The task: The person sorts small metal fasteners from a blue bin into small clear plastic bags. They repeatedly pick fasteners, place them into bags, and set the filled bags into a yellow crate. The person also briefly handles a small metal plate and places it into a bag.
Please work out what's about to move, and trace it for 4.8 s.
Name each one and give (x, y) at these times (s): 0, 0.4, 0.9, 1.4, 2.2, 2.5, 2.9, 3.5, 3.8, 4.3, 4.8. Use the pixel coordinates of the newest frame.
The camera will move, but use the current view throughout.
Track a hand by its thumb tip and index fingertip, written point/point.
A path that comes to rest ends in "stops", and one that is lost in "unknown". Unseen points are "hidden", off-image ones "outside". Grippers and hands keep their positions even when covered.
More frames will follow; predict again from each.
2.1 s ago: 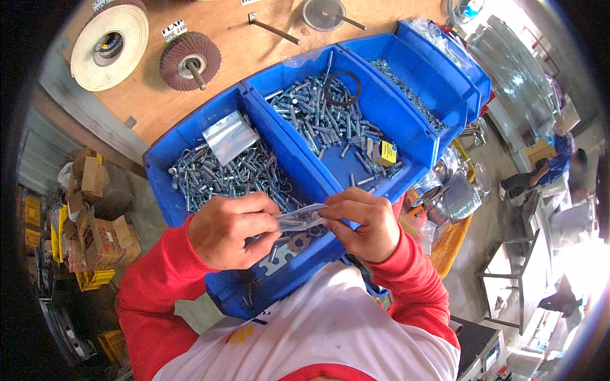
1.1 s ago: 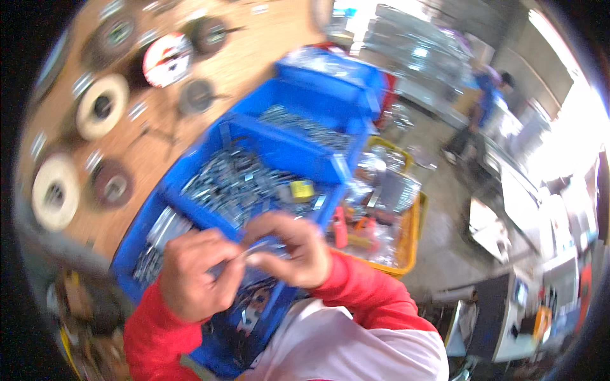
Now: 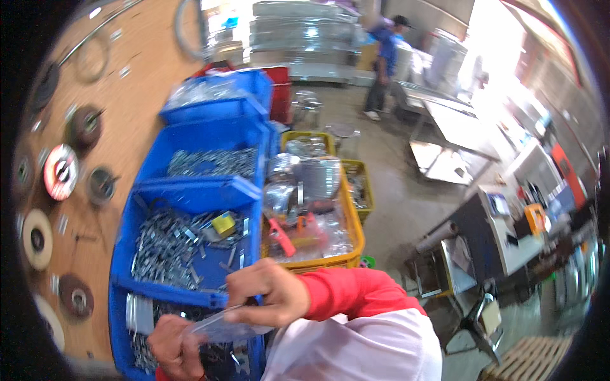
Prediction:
small clear zip bag: (225, 328) (213, 172) hidden hidden hidden hidden hidden hidden hidden hidden hidden
small clear zip bag: hidden hidden hidden hidden (196, 360) (191, 329) (196, 326) (210, 342) (214, 353) (208, 356) (169, 328)
left hand: (195, 336)/(200, 336) outside/(261, 358) outside (199, 368)/(201, 365) (163, 347)/(185, 355) (179, 357)/(190, 348) (193, 347)/(195, 348) (214, 361)/(213, 362) (240, 366)/(237, 372) (203, 365)/(197, 369) (171, 346)/(158, 332)
right hand: (231, 317)/(237, 313) (213, 141)/(221, 147) (258, 372)/(258, 377) outside (185, 324)/(180, 318) (194, 294)/(202, 295) (202, 298)/(218, 299) (214, 349)/(217, 335) (231, 361)/(242, 359) (224, 352)/(233, 348) (182, 332)/(189, 331)

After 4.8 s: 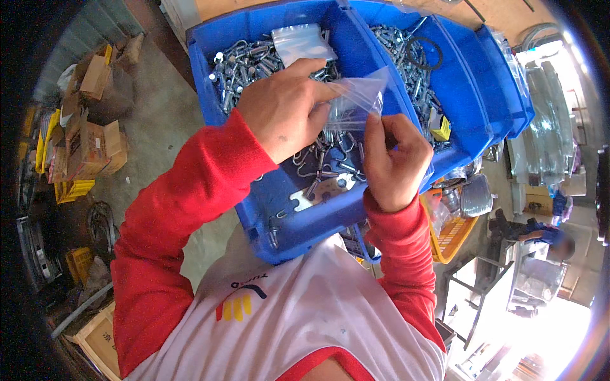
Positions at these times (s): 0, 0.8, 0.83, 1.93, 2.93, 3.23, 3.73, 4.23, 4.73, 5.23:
small clear zip bag: (356, 101) (308, 89) (309, 88) (347, 168) (353, 171) (356, 160) stops
bunch of metal hook bolts: hidden (303, 182) (307, 185) (352, 173) hidden hidden hidden hidden hidden hidden
bunch of steel bolts: hidden hidden hidden hidden hidden (411, 106) (441, 123) (407, 107) (431, 99) (395, 93)
left hand: (319, 106)/(333, 82) (290, 100)/(296, 80) (290, 101)/(296, 81) (349, 187)/(354, 154) (346, 188)/(351, 159) (354, 179)/(351, 154) stops
right hand: (364, 123)/(367, 133) (314, 193)/(311, 183) (312, 194)/(310, 182) (365, 195)/(363, 170) (382, 102)/(388, 100) (408, 102)/(403, 107) (449, 113)/(426, 113) (404, 102)/(400, 113) (428, 96)/(424, 96) (391, 99)/(397, 101)

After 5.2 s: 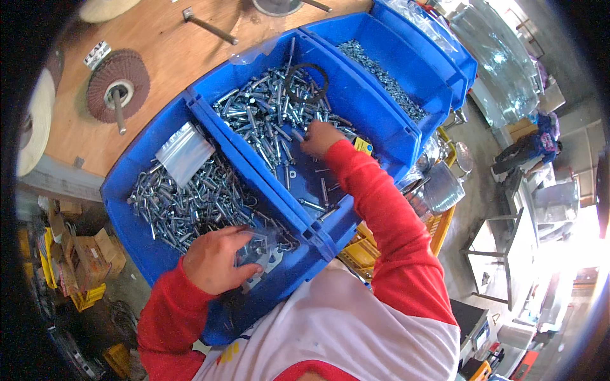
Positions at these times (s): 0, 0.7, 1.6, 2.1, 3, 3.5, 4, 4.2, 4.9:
small clear zip bag: (257, 248) (259, 247) (250, 237) (235, 234) (244, 232) (248, 233) (265, 234) (265, 237) (260, 240)
bunch of steel bolts: (301, 135) (267, 233) hidden hidden hidden hidden hidden hidden hidden
handful of small steel nuts: hidden hidden hidden hidden (417, 122) (418, 168) hidden hidden hidden
left hand: (256, 270)/(254, 241) (265, 263)/(259, 235) (246, 261)/(240, 230) (230, 247)/(224, 223) (235, 250)/(228, 223) (243, 252)/(239, 223) (265, 252)/(259, 225) (267, 255)/(267, 226) (261, 252)/(256, 231)
right hand: (298, 146)/(308, 142) (261, 248)/(252, 228) (425, 127)/(421, 127) (374, 126)/(368, 113) (436, 117)/(416, 107) (436, 155)/(407, 135) (259, 236)/(240, 212) (251, 224)/(232, 203) (274, 242)/(250, 230)

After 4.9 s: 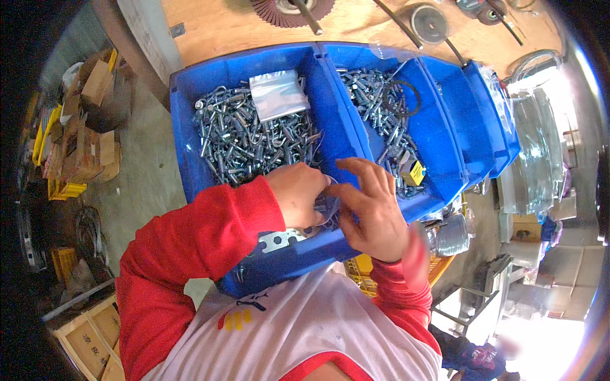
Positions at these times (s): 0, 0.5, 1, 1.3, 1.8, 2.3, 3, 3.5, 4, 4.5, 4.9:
small clear zip bag: (327, 205) (331, 209) (382, 216) (410, 226) (414, 238) (425, 257) hidden hidden hidden hidden hidden
small clear zip bag: hidden hidden hidden hidden hidden hidden hidden (283, 90) (328, 211) (346, 198) (329, 220)
left hand: (318, 217)/(318, 196) (311, 213)/(307, 208) (341, 200)/(361, 177) (389, 205)/(408, 158) (407, 225)/(407, 219) (421, 248)/(413, 243) (396, 215)/(406, 206) (283, 101)/(273, 102) (318, 136)/(334, 186) (318, 210)/(316, 211) (334, 270)/(321, 263)
right hand: (347, 211)/(333, 191) (357, 214)/(356, 207) (414, 209)/(446, 186) (437, 213)/(465, 206) (426, 229)/(428, 227) (442, 256)/(439, 261) (568, 157)/(564, 149) (358, 221)/(375, 227) (362, 189)/(364, 193) (401, 206)/(423, 196) (338, 245)/(335, 252)

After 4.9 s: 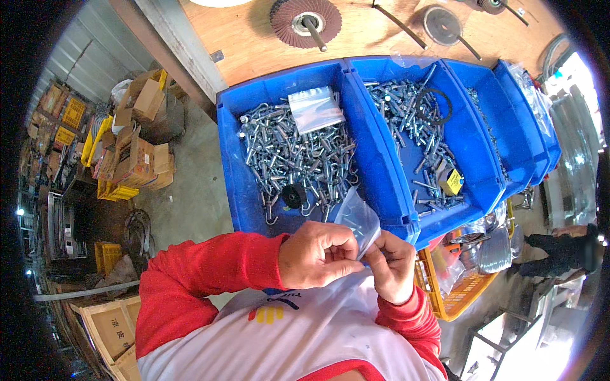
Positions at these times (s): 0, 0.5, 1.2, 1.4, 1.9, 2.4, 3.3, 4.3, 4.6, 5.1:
small clear zip bag: (356, 221) (359, 228) (366, 224) (359, 221) (351, 157) (323, 147) (325, 150) (312, 126) (311, 133) (341, 193)
bunch of metal hook bolts: hidden hidden hidden hidden hidden (352, 218) (329, 235) (335, 194) (359, 180) (379, 200)
left hand: (357, 270)/(345, 262) (356, 260)/(345, 259) (358, 254)/(349, 253) (345, 206)/(336, 211) (314, 162)/(346, 146) (297, 157)/(315, 143) (297, 159)/(313, 146) (290, 142)/(298, 130) (303, 156)/(303, 138) (336, 209)/(334, 186)
right hand: (364, 246)/(363, 253) (357, 246)/(360, 249) (368, 245)/(370, 249) (367, 246)/(371, 250) (347, 186)/(350, 189) (352, 223)/(359, 220) (326, 252)/(336, 263) (330, 194)/(339, 189) (344, 186)/(349, 180) (355, 206)/(365, 180)

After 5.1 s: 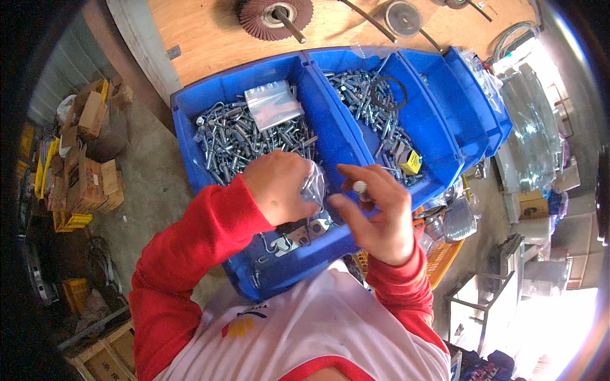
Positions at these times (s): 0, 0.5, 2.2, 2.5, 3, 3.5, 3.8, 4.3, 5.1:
small clear zip bag: (314, 187) (320, 194) (327, 206) (328, 200) (333, 191) (320, 194) (321, 195) (305, 194) (309, 189)
bunch of metal hook bolts: (360, 189) (339, 199) hidden hidden hidden hidden hidden hidden hidden
bunch of steel bolts: hidden hidden hidden (382, 124) (415, 160) hidden hidden hidden hidden
left hand: (311, 203)/(305, 180) (322, 218)/(324, 190) (311, 199)/(319, 197) (312, 195)/(318, 192) (321, 199)/(322, 187) (321, 209)/(322, 187) (313, 209)/(317, 184) (296, 201)/(299, 179) (297, 197)/(299, 176)
right hand: (337, 197)/(343, 171) (326, 205)/(331, 190) (345, 117)/(347, 117) (374, 127)/(371, 126) (417, 159)/(412, 151) (338, 205)/(331, 189) (431, 154)/(429, 148) (417, 154)/(414, 143) (427, 150)/(425, 148)

